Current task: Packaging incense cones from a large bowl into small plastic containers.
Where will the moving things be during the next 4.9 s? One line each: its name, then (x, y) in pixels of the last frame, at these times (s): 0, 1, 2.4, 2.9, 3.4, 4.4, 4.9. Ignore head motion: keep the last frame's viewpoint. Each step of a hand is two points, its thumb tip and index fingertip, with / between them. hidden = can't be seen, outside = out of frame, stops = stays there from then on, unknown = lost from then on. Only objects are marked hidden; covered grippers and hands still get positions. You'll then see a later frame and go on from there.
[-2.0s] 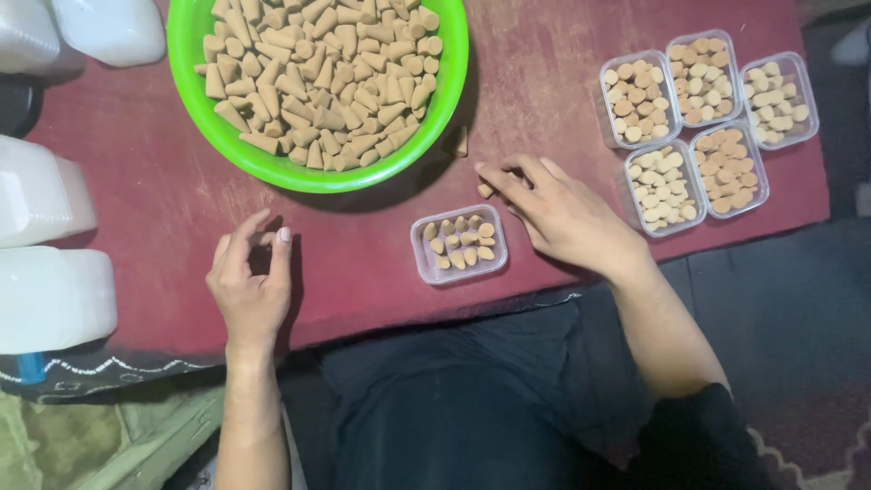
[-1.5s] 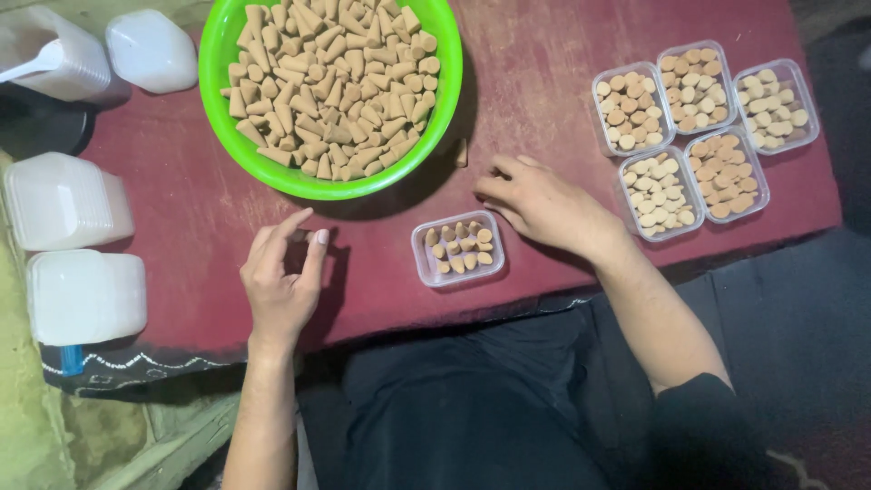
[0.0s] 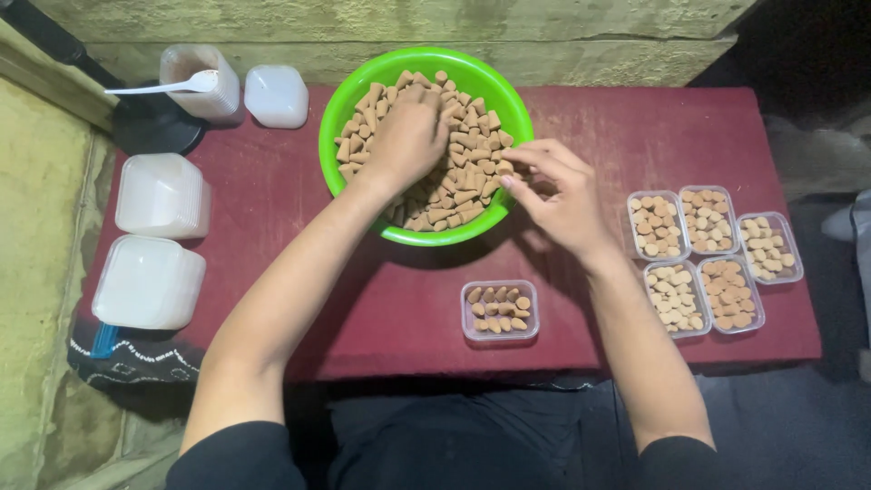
tan incense cone: hidden hidden (347, 137) (468, 277) (472, 282) (479, 291) (481, 291)
tan incense cone: hidden hidden (554, 189) (533, 217) (540, 216) (539, 227) (502, 284)
left hand: (448, 112)/(444, 116) (348, 138)/(337, 115) (346, 145)/(351, 124) (470, 290)/(465, 270) (459, 306)/(482, 288) (471, 295)/(463, 299) (478, 301)/(465, 299)
right hand: (504, 177)/(501, 155) (432, 111)/(435, 97) (542, 191)/(551, 176) (524, 226)/(530, 217) (533, 220)/(539, 217) (538, 227)/(538, 221) (506, 281)/(505, 277)

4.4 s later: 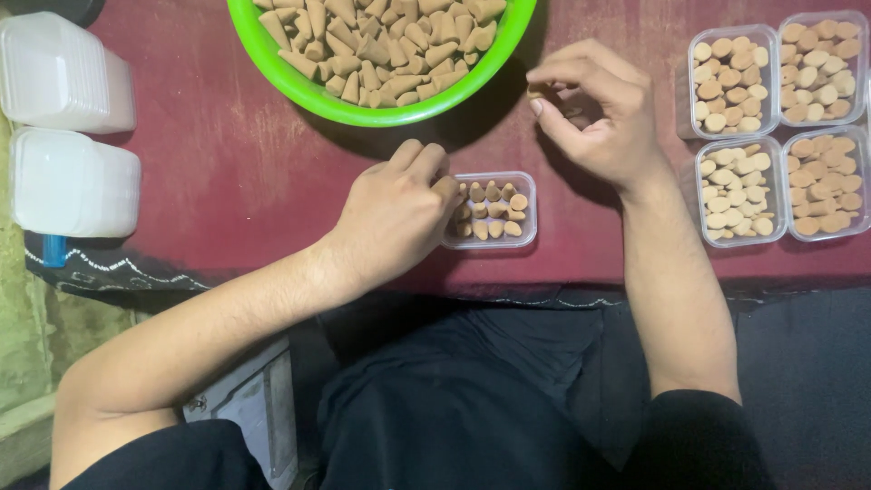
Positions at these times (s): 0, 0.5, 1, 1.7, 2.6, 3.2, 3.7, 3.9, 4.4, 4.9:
tan incense cone: hidden hidden hidden hidden hidden (538, 130) (538, 130) (534, 145) (524, 185) (503, 180)
tan incense cone: hidden hidden (552, 112) hidden (522, 132) (462, 190) (475, 195) stops
tan incense cone: (536, 94) (477, 178) (467, 186) (465, 195) (465, 195) (465, 195) (465, 195) (465, 195) (465, 195) hidden
left hand: (441, 195)/(431, 200) (450, 203)/(433, 201) (447, 201)/(427, 208) (449, 196)/(443, 183) (465, 251)/(453, 191) (459, 241)/(455, 195) (456, 215)/(457, 189) (460, 210)/(462, 184) (354, 202)/(355, 191) (492, 249)/(488, 187)
right hand: (534, 93)/(531, 82) (480, 174)/(478, 168) (465, 190)/(468, 190) (503, 146)/(499, 145) (540, 134)/(539, 126) (471, 191)/(465, 194) (533, 163)/(528, 147) (548, 156)/(554, 121) (523, 190)/(529, 187) (507, 188)/(507, 184)

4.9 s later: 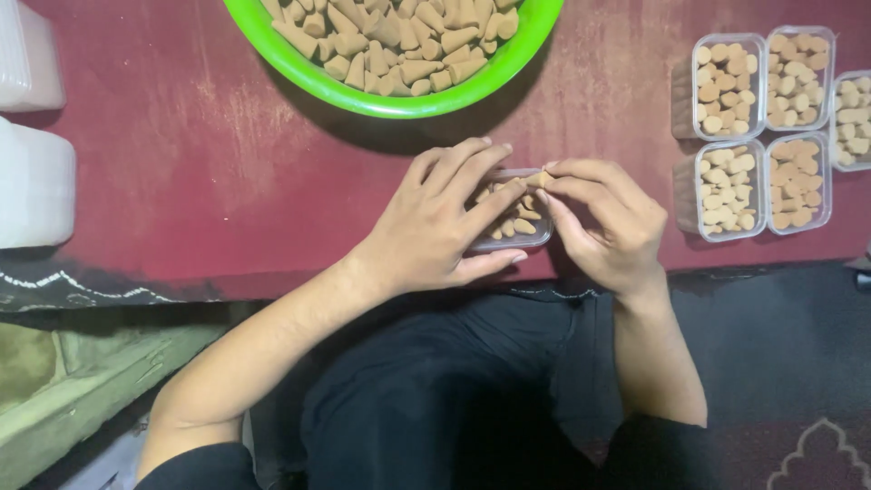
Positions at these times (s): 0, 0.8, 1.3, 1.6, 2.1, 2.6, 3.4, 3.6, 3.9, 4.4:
left hand: (523, 250)/(523, 186) (527, 249)/(517, 182) (520, 249)/(512, 184) (519, 246)/(513, 180) (503, 197)/(514, 163) (508, 183)/(515, 167) (409, 224)/(413, 208) (372, 230)/(376, 219) (345, 214)/(344, 200) (368, 210)/(366, 194)
right hand: (540, 188)/(543, 184) (542, 199)/(554, 193) (533, 200)/(540, 190) (523, 194)/(523, 193) (531, 190)/(531, 188) (547, 206)/(550, 188) (560, 268)/(568, 250) (504, 248)/(503, 240) (470, 207)/(470, 203) (485, 183)/(474, 175)

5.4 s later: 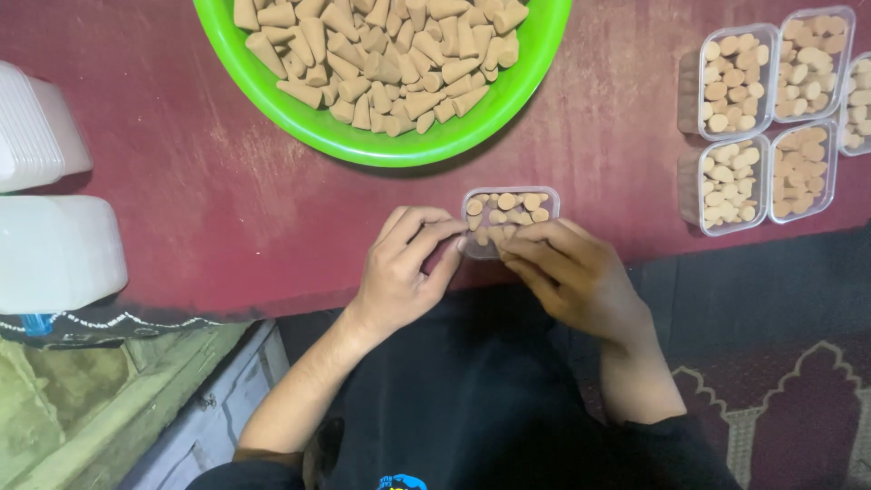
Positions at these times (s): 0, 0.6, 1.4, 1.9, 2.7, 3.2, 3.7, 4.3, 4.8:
tan incense cone: hidden hidden hidden hidden (525, 194) (507, 242) (505, 248) stops
left hand: (462, 237)/(469, 226) (450, 237)/(460, 231) (460, 273)/(467, 255) (449, 272)/(460, 255) (448, 248)/(458, 254) (457, 271)/(465, 250) (461, 264)/(466, 249) (459, 265)/(466, 249) (472, 271)/(470, 245)
right hand: (503, 256)/(497, 246) (474, 266)/(475, 248) (485, 269)/(478, 261) (493, 146)/(484, 121) (520, 197)/(525, 188) (512, 245)/(510, 249) (507, 260)/(508, 258) (518, 245)/(516, 227) (449, 82)/(449, 74)

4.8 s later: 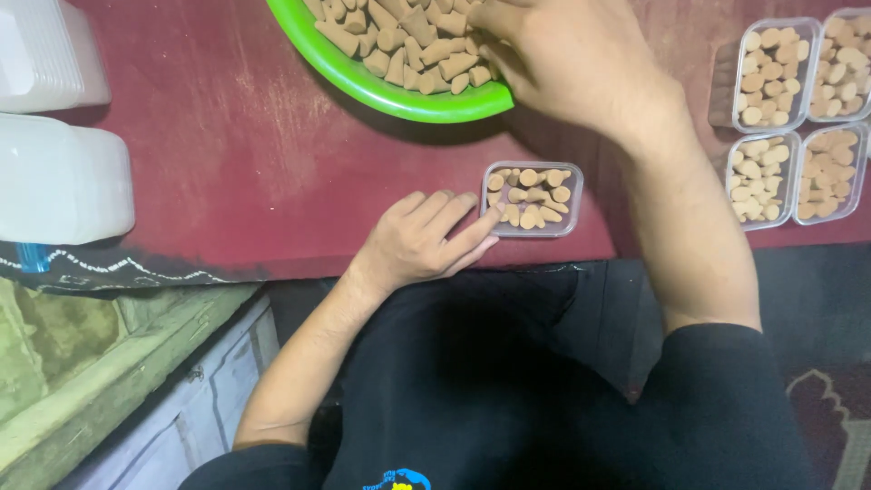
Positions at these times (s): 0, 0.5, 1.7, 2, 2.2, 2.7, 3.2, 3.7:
tan incense cone: hidden hidden (516, 211) (522, 207) (526, 207) (536, 199) (503, 189) (503, 186)

